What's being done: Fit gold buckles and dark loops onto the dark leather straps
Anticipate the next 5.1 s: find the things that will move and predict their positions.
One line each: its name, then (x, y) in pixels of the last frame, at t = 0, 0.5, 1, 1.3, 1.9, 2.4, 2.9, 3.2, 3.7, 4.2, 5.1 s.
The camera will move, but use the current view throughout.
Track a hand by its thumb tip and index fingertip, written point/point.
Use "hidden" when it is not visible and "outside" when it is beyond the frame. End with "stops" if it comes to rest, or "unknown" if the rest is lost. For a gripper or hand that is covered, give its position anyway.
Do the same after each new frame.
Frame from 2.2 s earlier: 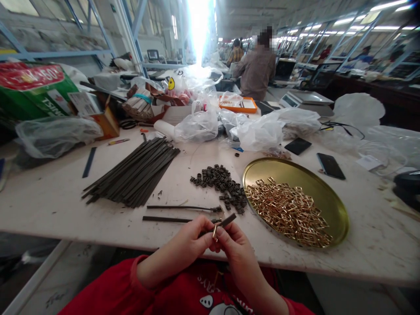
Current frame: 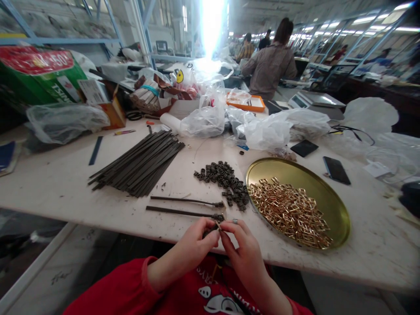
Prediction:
dark leather strap: (211, 230) (215, 237) (213, 216) (211, 212) (208, 208) (207, 207) (211, 208) (209, 211) (210, 227) (210, 222) (212, 241)
gold buckle: (219, 227) (219, 232) (221, 217) (222, 218) hidden hidden hidden hidden hidden (214, 221) (224, 238)
small dark loop: hidden hidden hidden hidden (223, 191) (218, 204) (213, 208) (212, 215) (211, 227) (213, 223) (213, 240)
left hand: (217, 229)/(218, 231) (218, 235)/(226, 224) (215, 218)/(212, 223) (211, 213)/(210, 218) (211, 209)/(211, 213) (213, 206)/(214, 212) (212, 214)/(215, 218) (207, 216)/(213, 207) (211, 221)/(214, 207) (212, 225)/(212, 229) (211, 245)/(215, 243)
right hand: (224, 235)/(218, 228) (224, 227)/(223, 218) (229, 194)/(226, 194) (225, 192)/(224, 194) (226, 193)/(225, 196) (222, 201)/(222, 206) (212, 213)/(215, 211) (213, 213)/(213, 211) (215, 221)/(204, 215) (216, 220)/(216, 216) (219, 239)/(217, 238)

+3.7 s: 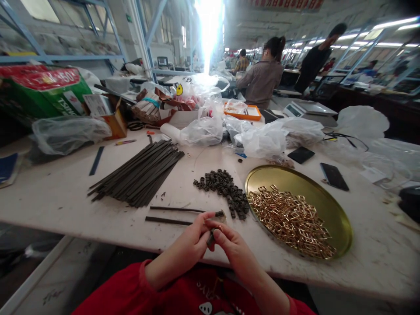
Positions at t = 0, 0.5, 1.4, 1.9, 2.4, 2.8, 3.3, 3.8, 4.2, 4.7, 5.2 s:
dark leather strap: (211, 238) (212, 231) (214, 253) (216, 254) (216, 252) (173, 209) (177, 216) stops
gold buckle: hidden (214, 232) (225, 249) (228, 249) (227, 254) (225, 244) (224, 234) (223, 225) stops
small dark loop: (211, 238) (213, 234) (214, 252) (216, 253) (216, 253) hidden hidden hidden hidden hidden hidden
small dark loop: hidden hidden hidden hidden hidden hidden hidden hidden (229, 200) (228, 204) (228, 209)
left hand: (212, 232)/(215, 217) (213, 235)/(212, 240) (212, 257)/(216, 254) (219, 256)/(215, 266) (215, 250)/(212, 265) (204, 210)/(203, 215) (163, 170)/(162, 170) (198, 237)/(202, 230) (206, 236)/(213, 235) (205, 232)/(210, 231) (209, 227)/(213, 235)
right hand: (215, 231)/(205, 226) (217, 230)/(216, 226) (220, 250)/(218, 250) (221, 250)/(216, 245) (218, 249)/(211, 234) (215, 219)/(212, 211) (211, 224)/(209, 213) (236, 215)/(230, 214) (231, 203)/(231, 203) (229, 204)/(227, 201) (231, 209)/(229, 204)

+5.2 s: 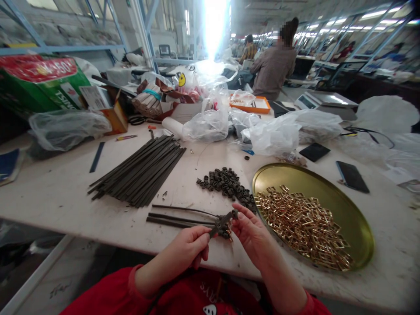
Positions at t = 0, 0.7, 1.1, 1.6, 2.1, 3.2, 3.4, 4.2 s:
dark leather strap: (211, 232) (217, 237) (216, 222) (221, 226) (214, 222) (214, 222) (211, 223) (210, 230)
small dark loop: (234, 214) (240, 224) (224, 217) (228, 218) (217, 219) hidden hidden hidden
gold buckle: hidden hidden hidden (265, 201) (228, 224) (221, 228) stops
left hand: (213, 235)/(218, 242) (221, 243)/(227, 235) (219, 225)/(215, 234) (226, 232)/(220, 238) (227, 226)/(226, 228) (220, 227)/(213, 243) (220, 229)/(212, 242) (217, 233)/(217, 239)
right hand: (238, 214)/(236, 208) (237, 229)/(233, 221) (249, 220)/(245, 215) (268, 202)/(265, 203) (232, 223)/(229, 220) (225, 239)/(218, 237) (223, 244)/(216, 239) (223, 235)/(222, 234)

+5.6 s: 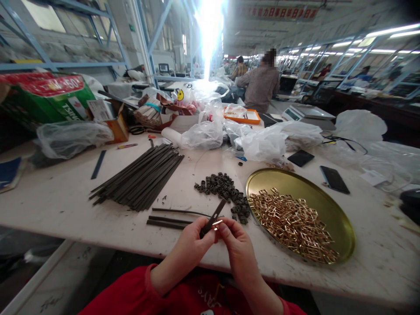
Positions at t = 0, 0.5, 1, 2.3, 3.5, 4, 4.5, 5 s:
dark leather strap: (206, 229) (209, 228) (209, 225) (206, 240) (215, 241) (217, 245) (214, 230) (209, 213)
gold buckle: (217, 224) (221, 223) (230, 221) (214, 241) (219, 236) (220, 234) (221, 233) hidden
left hand: (217, 230)/(216, 236) (219, 229)/(218, 239) (207, 229)/(207, 239) (214, 240)/(211, 247) (213, 234)/(213, 250) (220, 251)/(230, 244) (215, 229)/(215, 232) (211, 211)/(211, 215)
right hand: (220, 224)/(217, 223) (220, 226)/(220, 217) (232, 221)/(231, 212) (222, 245)/(218, 241) (225, 246)/(217, 236) (218, 247)/(217, 234) (230, 202)/(231, 203) (220, 213)/(216, 219)

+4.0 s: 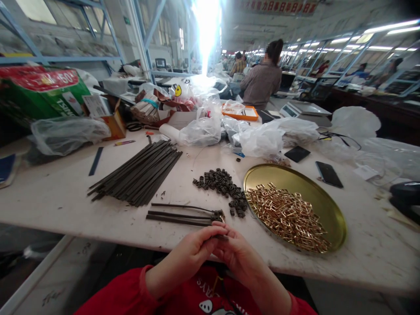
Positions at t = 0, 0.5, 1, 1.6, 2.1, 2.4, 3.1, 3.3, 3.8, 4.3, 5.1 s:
dark leather strap: (215, 236) (212, 222) (207, 206) (209, 218) (213, 217) (212, 219) (212, 224) (213, 229) (211, 237) (211, 236) (209, 246)
gold buckle: (218, 226) (219, 225) hidden hidden hidden (208, 217) (214, 220) (217, 222) (216, 231) (222, 231) (225, 243)
small dark loop: hidden hidden (216, 206) (217, 213) (216, 216) (217, 220) (215, 226) (214, 232) (212, 240) hidden hidden
left hand: (218, 241)/(228, 235) (213, 221)/(213, 224) (210, 204)/(209, 209) (212, 215)/(216, 217) (211, 220)/(215, 208) (209, 220)/(214, 216) (211, 222)/(216, 226) (211, 230)/(218, 221) (212, 229)/(206, 210) (217, 237)/(216, 241) (217, 250)/(215, 255)
right hand: (216, 238)/(215, 226) (228, 196)/(229, 198) (218, 206)/(214, 212) (218, 215)/(215, 216) (221, 214)/(216, 215) (221, 215)/(216, 217) (222, 223)/(219, 226) (217, 227)/(214, 217) (214, 235)/(208, 224) (216, 236)/(218, 222) (219, 248)/(220, 244)

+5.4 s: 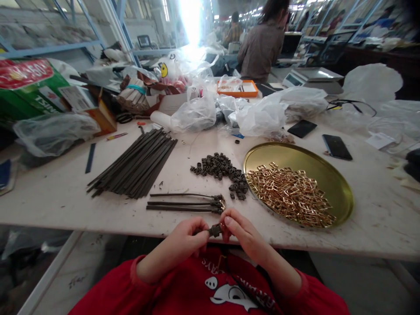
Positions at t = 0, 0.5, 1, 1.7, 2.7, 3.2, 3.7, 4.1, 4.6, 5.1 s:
dark leather strap: (209, 233) (204, 237) (204, 235) (202, 235) (175, 208) stops
small dark loop: (217, 230) (215, 231) (212, 232) (210, 235) hidden hidden hidden hidden hidden (213, 208)
gold buckle: (223, 227) (218, 231) (217, 230) (213, 234) hidden hidden hidden (219, 208) stops
small dark loop: hidden hidden hidden hidden hidden hidden hidden (230, 195) (232, 201) (227, 208)
left hand: (210, 236)/(209, 239) (209, 240)/(208, 244) (210, 235)/(211, 237) (207, 234)/(202, 242) (163, 166)/(160, 166) unknown
right hand: (221, 225)/(220, 228) (213, 235)/(213, 234) (218, 224)/(217, 230) (215, 232)/(212, 232) (214, 204)/(213, 195) unknown

